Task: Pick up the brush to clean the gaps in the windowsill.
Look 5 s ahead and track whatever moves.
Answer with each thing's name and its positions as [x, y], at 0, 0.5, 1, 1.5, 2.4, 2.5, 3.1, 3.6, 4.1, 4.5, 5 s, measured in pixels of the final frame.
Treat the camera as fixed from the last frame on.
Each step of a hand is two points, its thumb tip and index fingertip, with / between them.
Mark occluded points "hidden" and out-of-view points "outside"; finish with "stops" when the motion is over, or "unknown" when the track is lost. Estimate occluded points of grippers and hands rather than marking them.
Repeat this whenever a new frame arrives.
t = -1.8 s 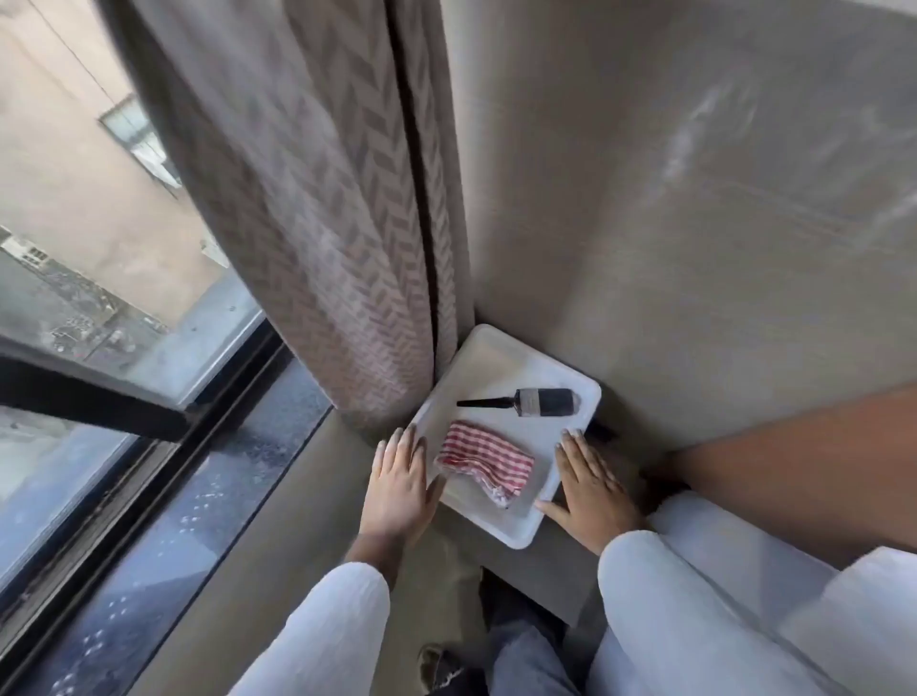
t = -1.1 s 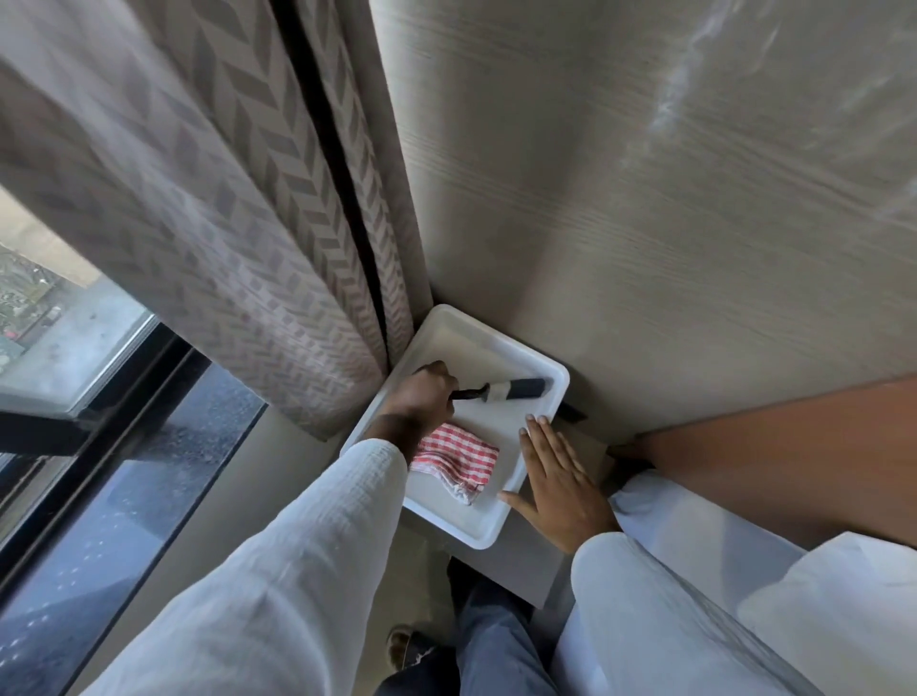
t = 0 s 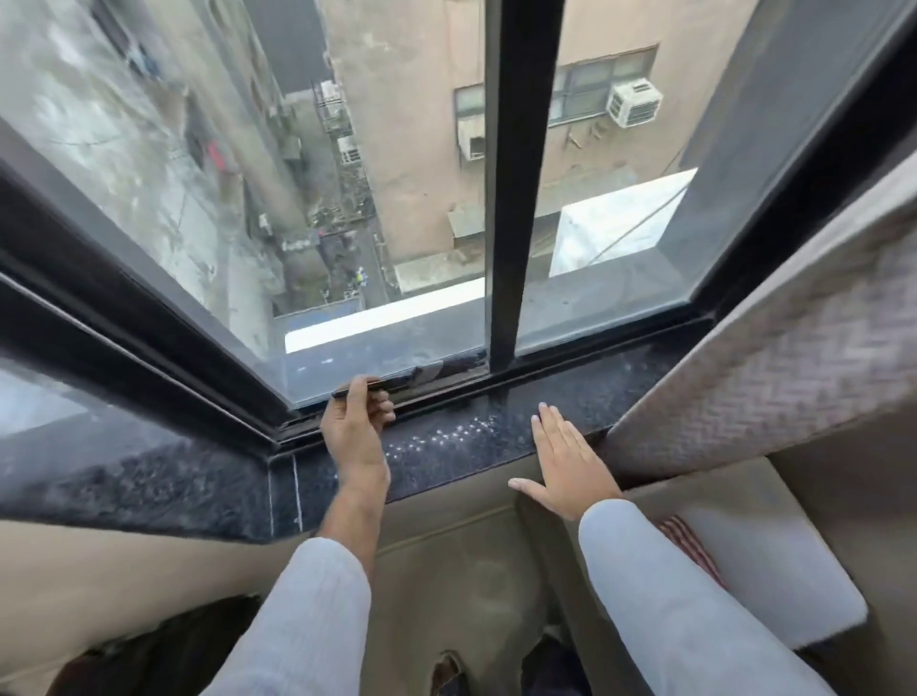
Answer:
black paintbrush: [415, 376] [420, 373] [283, 407] [334, 397] [443, 359] [439, 360] [307, 407] [558, 371] [599, 369] stops
red and white checkered cloth: [688, 545] [688, 545] [688, 545] [688, 545] [688, 545] [688, 545] [688, 545] [688, 545] [688, 545] [688, 545] [690, 582]
left hand: [361, 381]/[374, 385] [389, 386]/[393, 383] [253, 411]/[268, 418] [321, 398]/[311, 406] [427, 357]/[432, 362] [419, 362]/[424, 365] [268, 426]/[277, 424] [532, 387]/[530, 375] [569, 384]/[561, 380] [599, 462]/[596, 460] [671, 529]/[680, 513]
right hand: [510, 478]/[537, 413] [499, 482]/[532, 411] [499, 485]/[532, 412] [497, 483]/[529, 411] [497, 485]/[530, 410] [497, 485]/[530, 411] [499, 484]/[530, 409] [541, 489]/[561, 422] [540, 491]/[561, 420] [627, 564]/[662, 510] [713, 645]/[760, 615]

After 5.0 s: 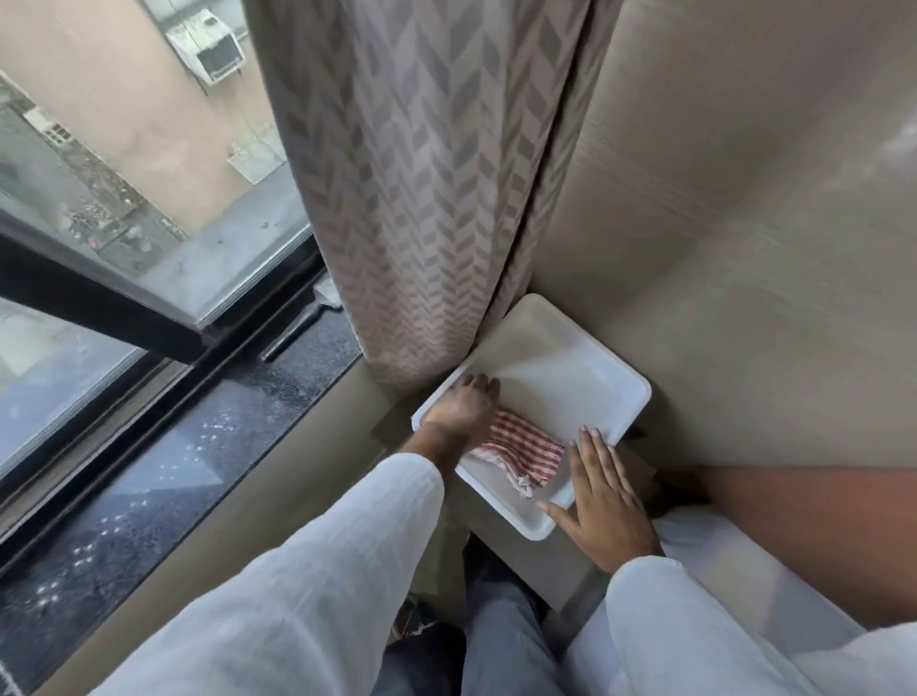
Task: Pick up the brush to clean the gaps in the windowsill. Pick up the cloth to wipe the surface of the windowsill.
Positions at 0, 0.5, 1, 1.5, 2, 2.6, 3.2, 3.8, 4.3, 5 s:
red and white checkered cloth: [516, 448] [457, 388] [53, 421] [101, 402] outside [63, 451] outside [112, 491] [184, 417] [325, 504]
left hand: [482, 411]/[489, 388] [447, 384]/[440, 356] [86, 445]/[55, 414] [145, 411]/[154, 381] outside [115, 452]/[128, 416] outside [119, 501]/[126, 484] [218, 440]/[229, 387] [324, 521]/[345, 487]
right hand: [542, 499]/[576, 443] [464, 392]/[454, 379] [268, 453]/[273, 386] [289, 490]/[279, 397] [289, 496]/[278, 399] [290, 505]/[275, 400] [297, 493]/[278, 399] [333, 461]/[313, 366] [342, 465]/[312, 367] [434, 477]/[436, 405]

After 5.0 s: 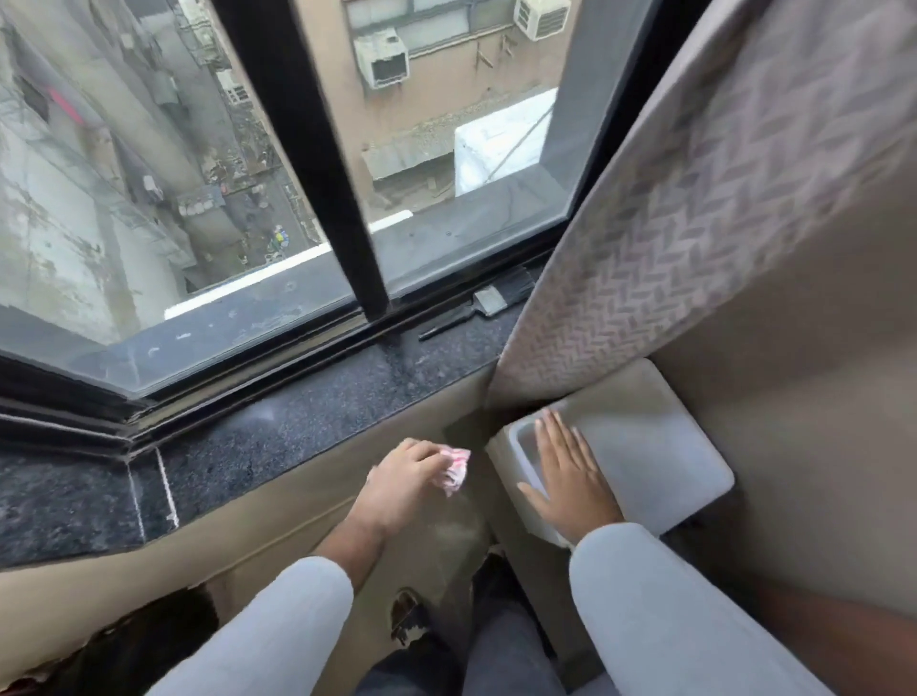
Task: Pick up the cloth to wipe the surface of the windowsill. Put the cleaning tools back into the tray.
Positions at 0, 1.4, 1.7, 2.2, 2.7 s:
black paintbrush: [483, 304] [483, 304] [487, 302] [526, 435] [638, 455]
red and white checkered cloth: [447, 468] hidden hidden [575, 473] [575, 473]
left hand: [436, 482]/[453, 462] [356, 413]/[320, 375] [360, 415]/[321, 378] [355, 412]/[322, 374] [363, 419]/[323, 377]
right hand: [525, 483]/[544, 424] [429, 383]/[434, 343] [460, 326]/[445, 316] [499, 450]/[486, 435] [612, 454]/[608, 431]

